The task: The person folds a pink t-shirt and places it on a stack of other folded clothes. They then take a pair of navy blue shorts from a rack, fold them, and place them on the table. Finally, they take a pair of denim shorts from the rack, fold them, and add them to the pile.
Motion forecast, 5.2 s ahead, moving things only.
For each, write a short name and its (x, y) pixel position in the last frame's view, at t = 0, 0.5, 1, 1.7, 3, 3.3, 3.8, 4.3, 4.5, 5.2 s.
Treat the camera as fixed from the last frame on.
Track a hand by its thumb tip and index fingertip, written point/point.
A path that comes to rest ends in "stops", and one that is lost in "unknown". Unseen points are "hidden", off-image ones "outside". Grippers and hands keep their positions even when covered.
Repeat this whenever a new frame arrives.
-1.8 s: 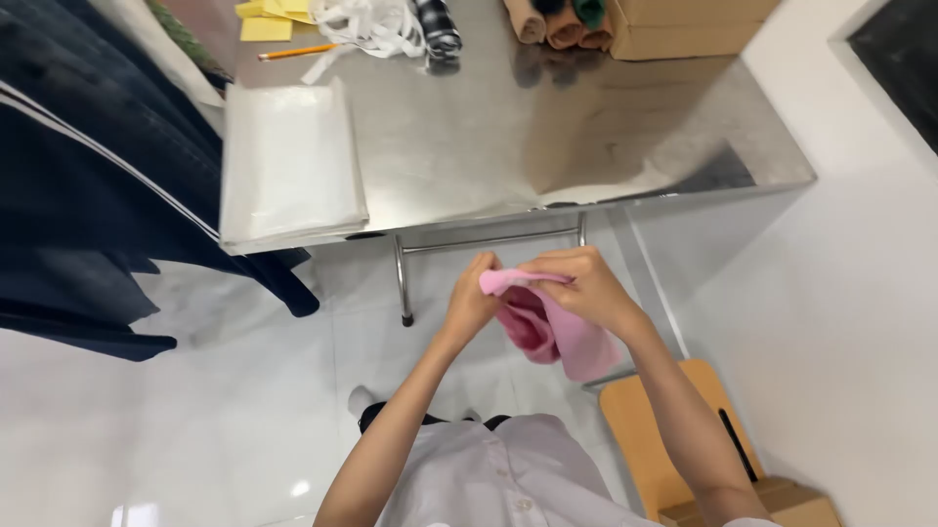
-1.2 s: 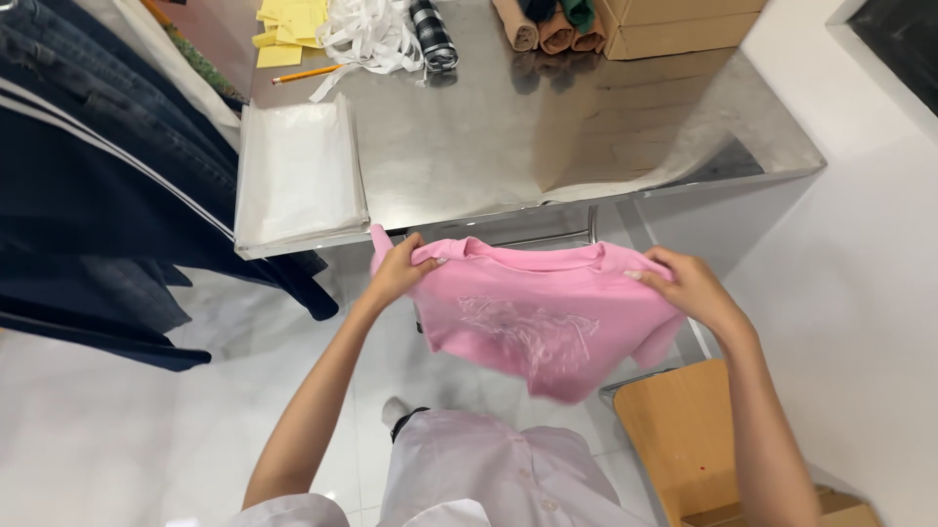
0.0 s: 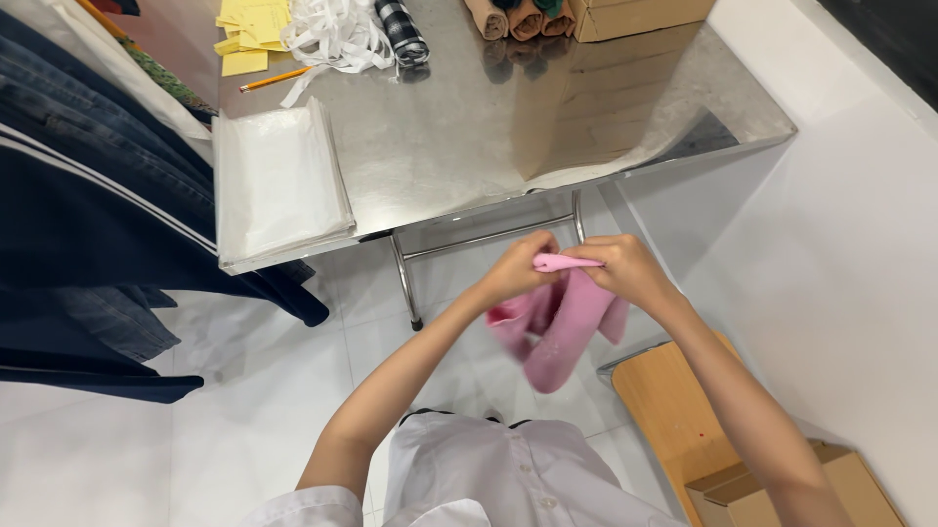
pink t-shirt: (557, 319) (538, 285) (548, 279) (560, 286) (536, 314) (533, 253) (508, 233) (491, 167) (501, 177) (477, 127)
left hand: (560, 279)/(554, 257) (460, 266)/(452, 255) (441, 292)/(441, 283) (403, 257)/(392, 249) (502, 279)/(509, 254) (515, 235)/(534, 224) (494, 199)/(496, 180) (448, 118)/(456, 117) (438, 97)/(444, 93) (443, 89)/(447, 83)
right hand: (579, 261)/(564, 258) (622, 242)/(606, 234) (645, 225)/(635, 221) (642, 261)/(632, 267) (549, 282)/(526, 259) (572, 244)/(561, 221) (560, 168)/(552, 154) (518, 116)/(514, 124) (502, 101)/(502, 113) (495, 63)/(489, 63)

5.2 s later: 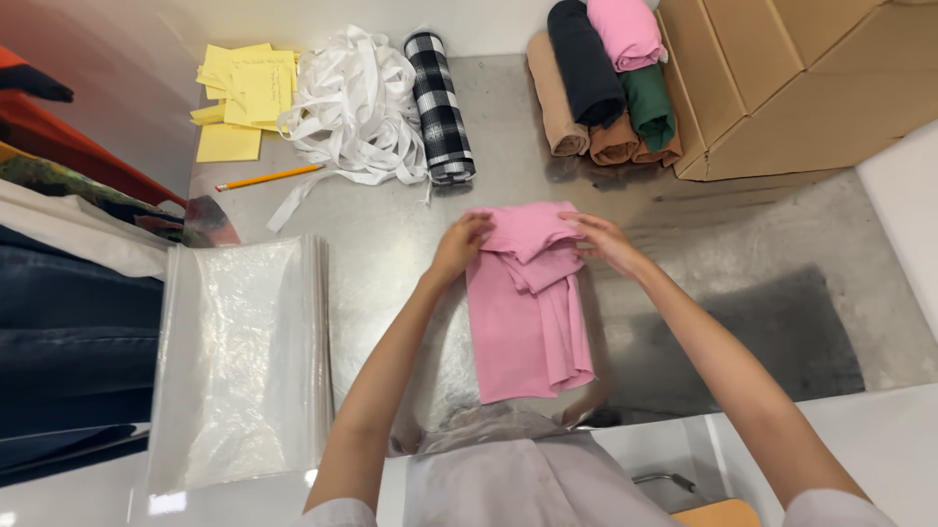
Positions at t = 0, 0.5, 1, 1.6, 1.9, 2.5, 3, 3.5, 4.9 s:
pink t-shirt: (528, 303) (513, 306) (509, 315) (515, 306) (519, 315) (511, 311) (512, 308) (518, 283) (501, 260)
left hand: (490, 234)/(496, 225) (488, 248)/(488, 213) (476, 230)/(484, 224) (506, 259)/(507, 215) (502, 265)/(512, 233) (498, 274)/(507, 227) (498, 253)/(507, 247) (509, 298)/(509, 256) (495, 299)/(499, 269)
right hand: (571, 224)/(562, 211) (544, 251)/(558, 221) (553, 258)/(542, 220) (554, 248)/(551, 229) (563, 281)/(559, 243) (540, 278)/(533, 234) (543, 298)/(527, 243) (539, 276)/(538, 245) (520, 292)/(532, 255)

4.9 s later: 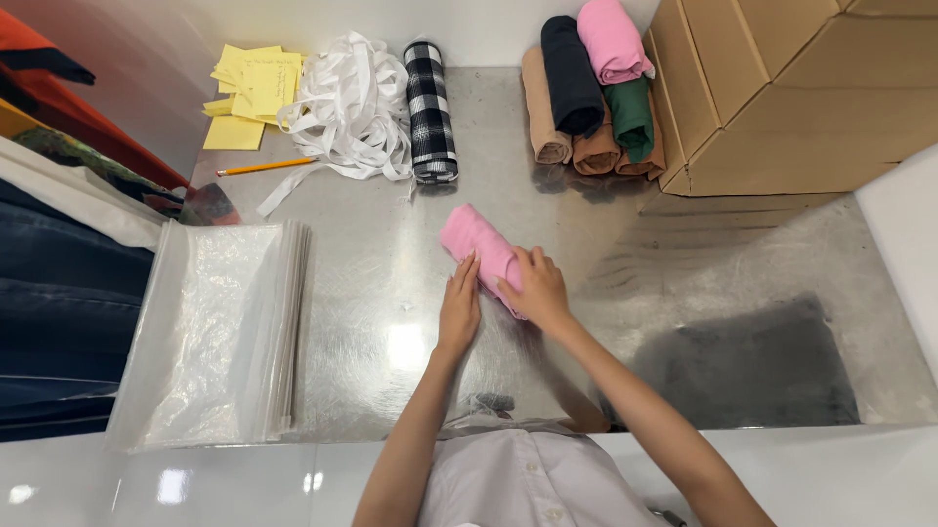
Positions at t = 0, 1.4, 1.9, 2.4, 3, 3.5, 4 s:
pink t-shirt: (484, 252) (623, 91) (663, 70) (668, 56) (682, 42) (681, 43) (661, 66)
left hand: (475, 288)/(481, 259) (638, 117)/(597, 114) (631, 75)/(610, 81) (674, 64)/(640, 83) (682, 37)/(646, 48) (621, 86)/(611, 36) (598, 70)/(597, 47)
right hand: (500, 284)/(514, 249) (603, 150)/(637, 130) (647, 114)/(668, 111) (652, 99)/(667, 104) (666, 80)/(698, 67) (665, 77)/(699, 67) (643, 94)/(677, 77)

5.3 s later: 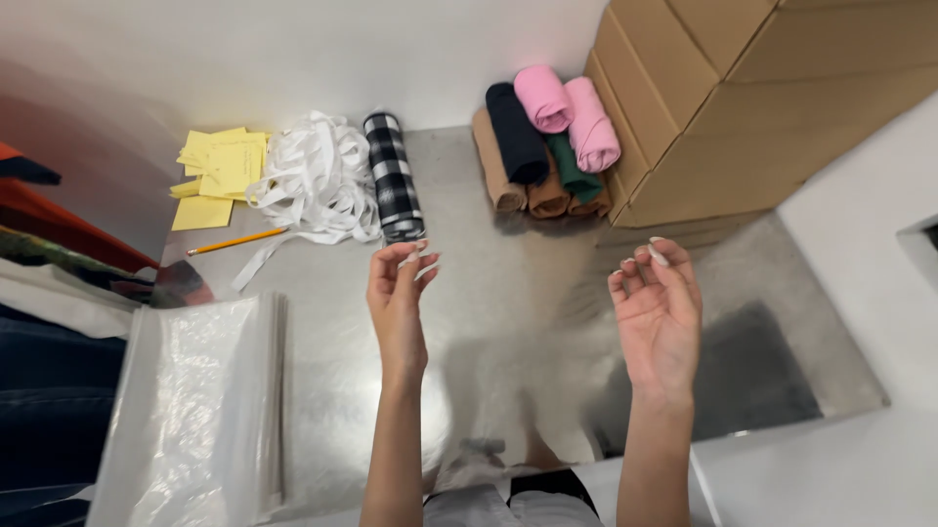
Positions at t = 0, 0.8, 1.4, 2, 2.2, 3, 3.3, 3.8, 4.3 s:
left hand: (414, 257)/(414, 250) outside outside outside outside outside outside outside outside
right hand: (658, 261)/(658, 246) (328, 451)/(326, 432) outside outside outside outside outside outside outside

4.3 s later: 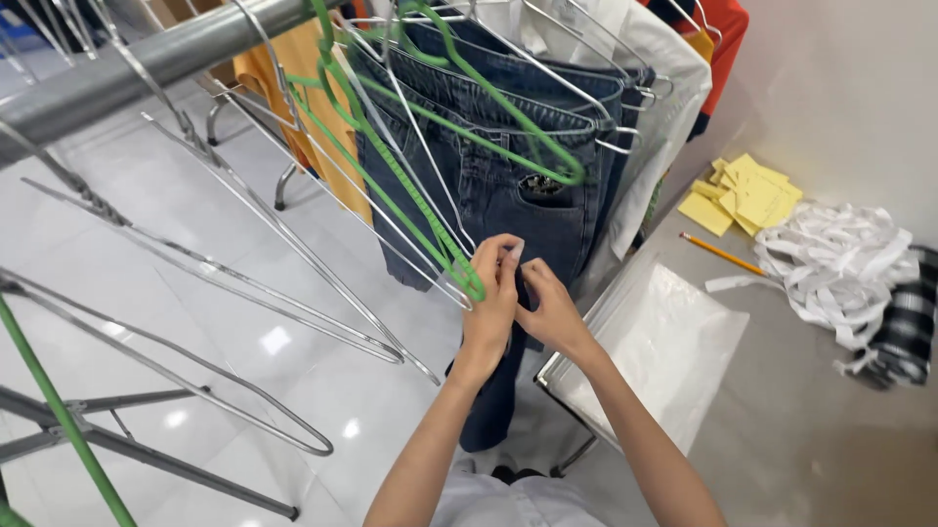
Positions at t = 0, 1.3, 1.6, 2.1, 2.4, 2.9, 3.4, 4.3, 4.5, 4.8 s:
navy shorts with white side stripes: (495, 384) outside outside outside outside outside outside outside outside outside
left hand: (514, 250)/(522, 245) outside outside outside outside outside outside outside outside outside
right hand: (502, 296)/(517, 298) outside outside outside outside outside outside outside outside outside

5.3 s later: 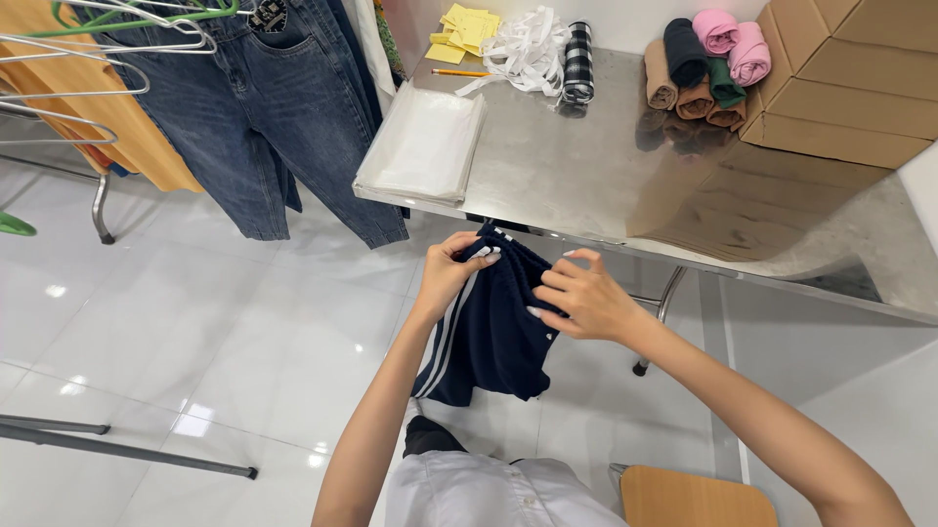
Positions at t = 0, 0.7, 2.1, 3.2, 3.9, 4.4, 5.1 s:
navy shorts with white side stripes: (491, 319) (476, 315) (504, 302) (552, 320) (591, 241) (599, 180) (606, 170)
left hand: (500, 256)/(494, 241) (469, 248)/(465, 236) (489, 205)/(494, 205) (549, 249)/(541, 218) (565, 175)/(572, 162) (577, 139)/(572, 127) (576, 116)/(581, 103)
right hand: (535, 307)/(545, 298) (524, 337)/(536, 305) (554, 289)/(545, 265) (639, 274)/(651, 247) (660, 192)/(661, 165) (638, 138)/(642, 140) (646, 121)/(650, 110)

